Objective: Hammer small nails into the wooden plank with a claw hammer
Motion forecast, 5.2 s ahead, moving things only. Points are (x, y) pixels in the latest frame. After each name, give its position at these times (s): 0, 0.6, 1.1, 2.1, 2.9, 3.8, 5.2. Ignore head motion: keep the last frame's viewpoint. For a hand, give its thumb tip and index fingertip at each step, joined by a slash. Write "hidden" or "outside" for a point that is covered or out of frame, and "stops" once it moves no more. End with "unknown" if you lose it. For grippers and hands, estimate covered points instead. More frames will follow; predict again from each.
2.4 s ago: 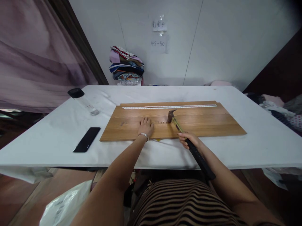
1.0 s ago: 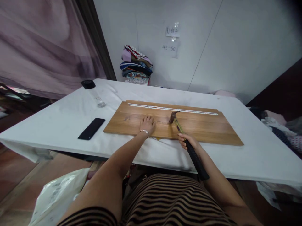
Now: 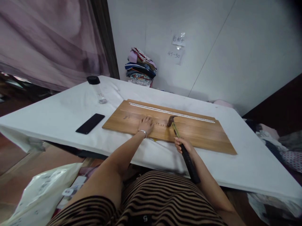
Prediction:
claw hammer with yellow and black handle: (181, 144) (181, 143) (181, 144) (180, 144) (157, 135) stops
right hand: (174, 138)/(178, 141) (174, 138)/(178, 142) (174, 138)/(178, 140) (173, 138)/(178, 142) (178, 134)/(178, 139) (192, 130)/(191, 130) (190, 130)/(189, 131)

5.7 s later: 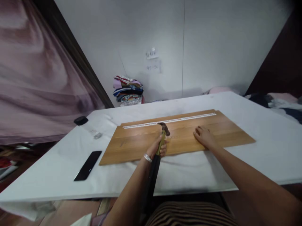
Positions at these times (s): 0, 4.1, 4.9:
claw hammer with yellow and black handle: (158, 154) (196, 173) (185, 160)
right hand: (196, 132)/(195, 132) (187, 173)/(190, 170) (176, 153)/(178, 152)

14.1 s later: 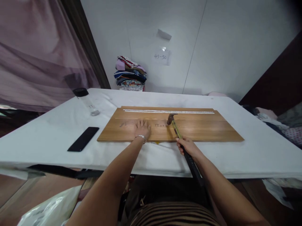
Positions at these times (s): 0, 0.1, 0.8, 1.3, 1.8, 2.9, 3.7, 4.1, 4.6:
claw hammer with yellow and black handle: (182, 144) (182, 145) (182, 145) (181, 145) (180, 146) (181, 143) (148, 138) (157, 142) (159, 142)
left hand: (148, 125)/(146, 122) (149, 125)/(146, 122) (149, 126)/(146, 122) (149, 126)/(146, 122) (149, 126)/(146, 122) (147, 126)/(148, 125) (159, 128)/(157, 128) (164, 123)/(164, 133) (166, 125)/(166, 134)

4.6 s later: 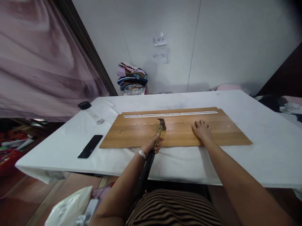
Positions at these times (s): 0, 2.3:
claw hammer with yellow and black handle: (154, 149) (163, 141)
left hand: (161, 130)/(162, 140) (165, 127)/(169, 134)

